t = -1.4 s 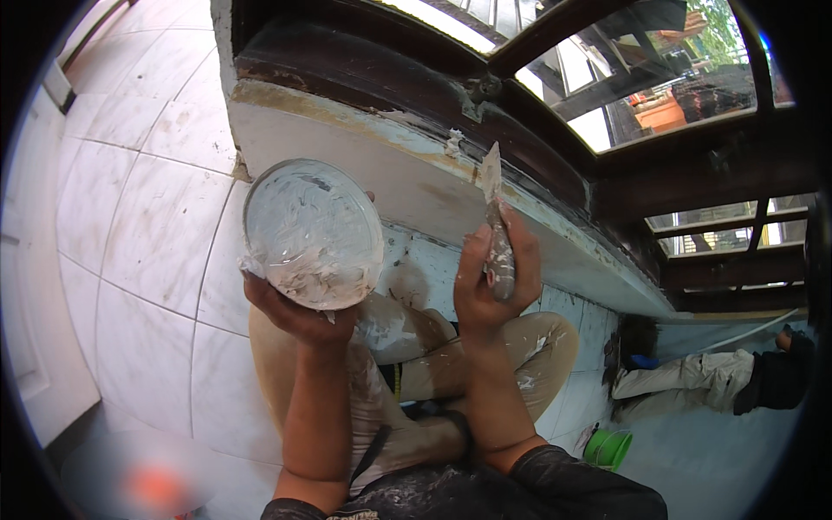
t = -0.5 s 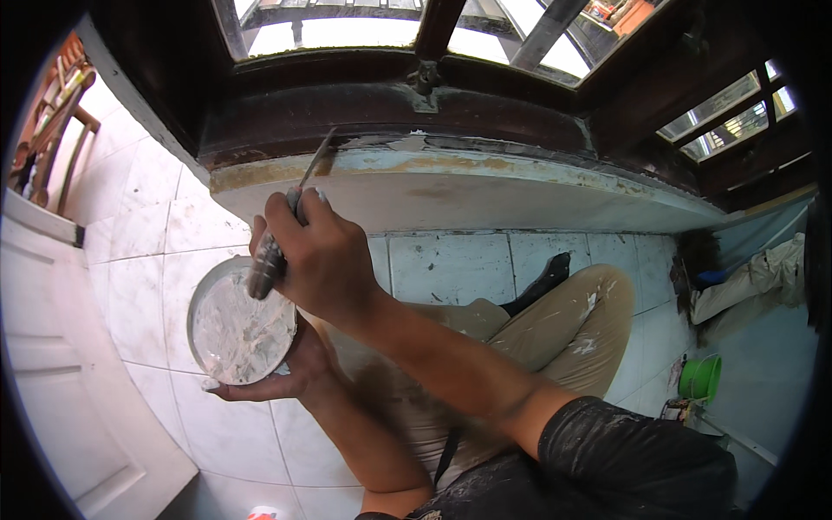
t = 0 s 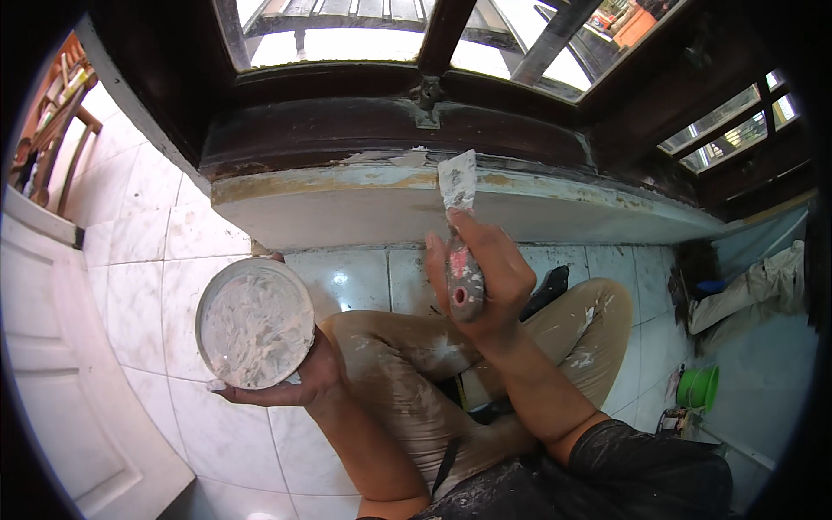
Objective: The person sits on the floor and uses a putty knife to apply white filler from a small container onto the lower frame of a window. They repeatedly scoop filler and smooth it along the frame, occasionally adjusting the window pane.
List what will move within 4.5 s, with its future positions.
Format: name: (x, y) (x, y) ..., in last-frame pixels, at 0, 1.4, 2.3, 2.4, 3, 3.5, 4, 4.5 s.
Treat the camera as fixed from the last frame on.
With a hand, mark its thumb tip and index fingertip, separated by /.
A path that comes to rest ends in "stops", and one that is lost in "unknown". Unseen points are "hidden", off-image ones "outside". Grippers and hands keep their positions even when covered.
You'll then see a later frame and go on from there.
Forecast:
round lid of white filler: (255, 322) (250, 326) (249, 326) (248, 326) (228, 346) (255, 324) (308, 306) (321, 298)
putty knife: (460, 231) (443, 221) (366, 211) (355, 203) (249, 239) (473, 229) (449, 357) (477, 291)
left hand: (214, 390)/(213, 293) (210, 393)/(214, 296) (209, 390)/(213, 293) (208, 390)/(212, 296) (204, 417)/(204, 318) (216, 394)/(215, 291) (358, 324)/(275, 343) (360, 315)/(290, 323)
right hand: (436, 241)/(456, 211) (424, 233)/(427, 209) (350, 223)/(348, 206) (332, 218)/(330, 194) (247, 268)/(239, 250) (506, 256)/(490, 205) (480, 382)/(449, 390) (521, 313)/(497, 271)

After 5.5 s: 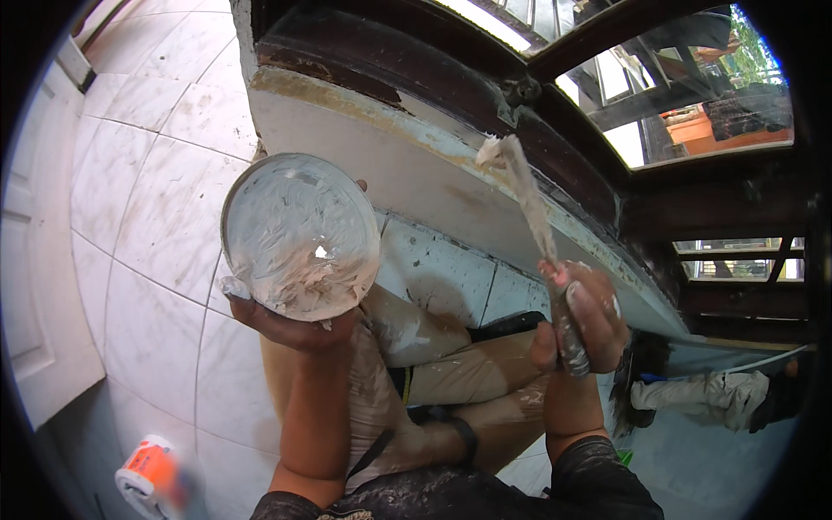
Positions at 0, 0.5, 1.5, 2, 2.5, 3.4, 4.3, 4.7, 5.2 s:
round lid of white filler: (300, 237) (304, 238) (304, 234) (307, 232) (302, 233) (307, 230) (361, 241) (340, 241) (307, 231)
putty knife: (550, 257) (530, 218) (536, 187) (518, 191) (553, 224) (578, 251) (542, 302) (503, 316) (507, 231)
left hand: (214, 289)/(264, 184) (213, 289)/(264, 186) (211, 280)/(268, 180) (211, 277)/(269, 177) (211, 272)/(264, 174) (209, 262)/(271, 165) (404, 289)/(282, 259) (335, 309)/(271, 222) (213, 262)/(285, 168)
right hand: (541, 317)/(573, 276) (538, 254)/(545, 219) (557, 222)/(554, 186) (531, 231)/(537, 194) (558, 263)/(569, 230) (578, 282)/(592, 256) (587, 342)/(570, 307) (546, 332)/(528, 311) (468, 235)/(509, 208)

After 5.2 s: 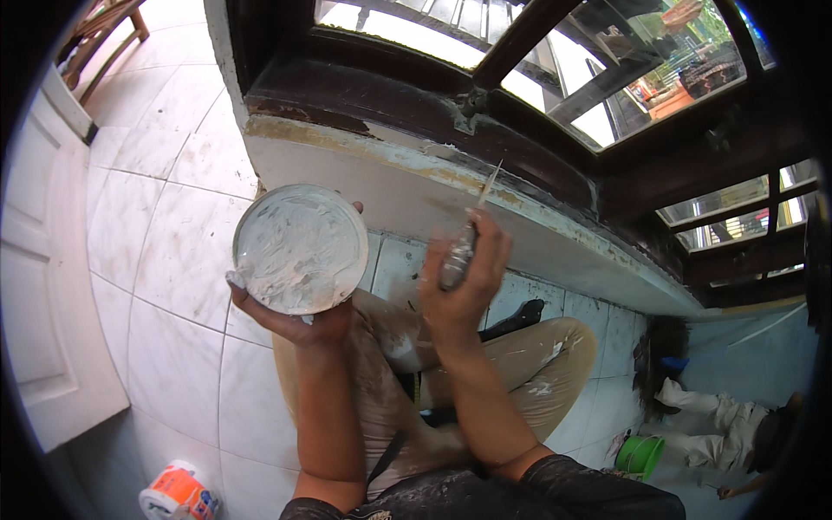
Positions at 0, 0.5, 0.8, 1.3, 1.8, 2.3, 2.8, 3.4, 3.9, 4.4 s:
round lid of white filler: (300, 250) (193, 285) (178, 296) (184, 290) (182, 294) (186, 289) (229, 274) (229, 275) (235, 266) (226, 271)
putty knife: (472, 226) (351, 177) (271, 170) (429, 214) (324, 184) (290, 210) (385, 321) (361, 344) (483, 239) (442, 222)
left hand: (225, 282)/(277, 199) (150, 337)/(176, 245) (145, 350)/(166, 257) (150, 343)/(175, 252) (148, 343)/(172, 255) (154, 351)/(168, 252) (200, 312)/(196, 248) (268, 290)/(189, 289) (177, 298)/(204, 227) (172, 304)/(205, 231)
right hand: (438, 236)/(470, 206) (293, 195)/(323, 167) (223, 203)/(247, 172) (378, 228)/(413, 208) (271, 214)/(300, 184) (275, 269)/(293, 220) (419, 337)/(409, 311) (397, 367)/(350, 365) (471, 259)/(494, 229) (420, 239)/(461, 199)

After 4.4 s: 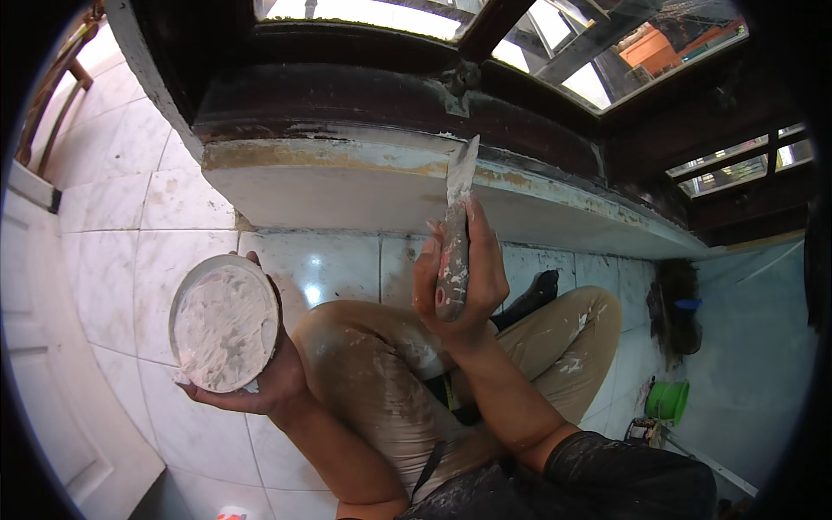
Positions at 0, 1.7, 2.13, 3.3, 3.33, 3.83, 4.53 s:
round lid of white filler: (225, 324) (209, 336) (234, 320) (292, 302) (291, 303) (260, 304) (253, 314)
putty knife: (456, 224) (278, 254) (344, 385) (438, 313) (438, 313) (476, 240) (420, 180)
left hand: (178, 379)/(191, 284) (171, 389)/(189, 295) (184, 367)/(198, 279) (255, 363)/(268, 277) (257, 361)/(269, 275) (216, 372)/(218, 290) (203, 384)/(207, 291)
right hand: (433, 246)/(474, 194) (275, 290)/(278, 216) (394, 403)/(342, 403) (484, 315)/(453, 290) (484, 311)/(452, 290) (539, 263)/(495, 226) (445, 210)/(430, 180)

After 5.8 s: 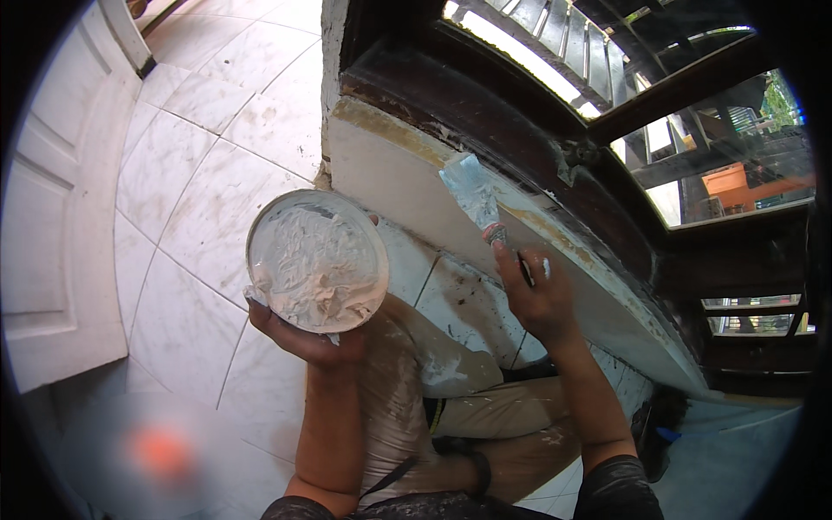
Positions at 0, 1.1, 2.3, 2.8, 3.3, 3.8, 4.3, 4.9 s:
putty knife: (493, 231) (537, 151) (519, 117) (573, 147) (519, 129) (545, 168) (556, 146) (539, 155)
left hand: (245, 292)/(284, 234) (241, 286)/(290, 213) (234, 286)/(284, 211) (235, 284)/(288, 209) stops
right hand: (507, 268)/(499, 247) (546, 157)/(545, 137) (520, 115)/(531, 111) (586, 152)/(589, 137) (518, 132)/(534, 125) (558, 179)/(570, 168) (575, 163)/(579, 141) (555, 169)/(557, 160)

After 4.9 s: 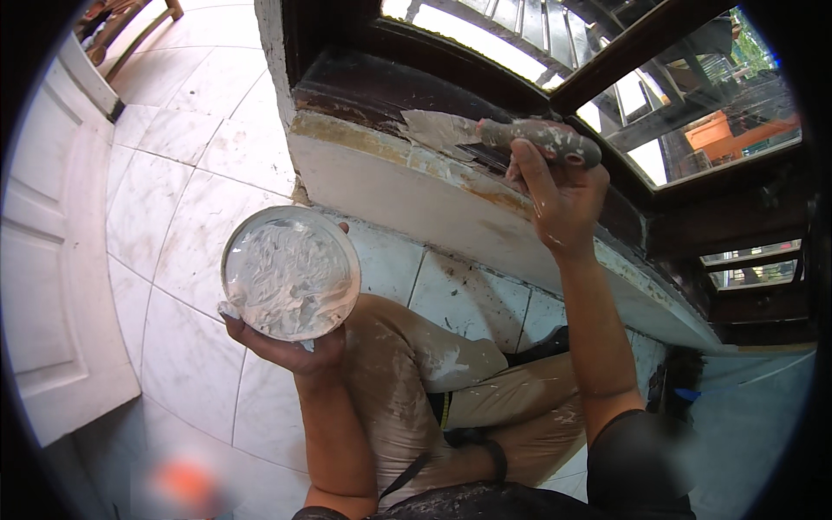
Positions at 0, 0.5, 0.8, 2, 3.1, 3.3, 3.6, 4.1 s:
round lid of white filler: (291, 273) (294, 272) (295, 271) (298, 267) (296, 251) (299, 256) (499, 315) (603, 330)
putty knife: (497, 134) (538, 168) (450, 192) (583, 274) (614, 296) (654, 322) (584, 377) (611, 391)
left hand: (219, 311)/(259, 226) (220, 310)/(257, 226) (219, 308)/(256, 227) (224, 299)/(264, 220) (224, 283)/(281, 209) (231, 290)/(293, 210) (430, 332)/(496, 260) (583, 345)/(609, 269)
right hand: (516, 146)/(517, 136) (565, 193)/(564, 172) (462, 221)/(472, 194) (579, 302)/(591, 290) (608, 311)/(617, 306) (646, 337)/(647, 329) (614, 391)/(601, 378) (629, 410)/(617, 398)

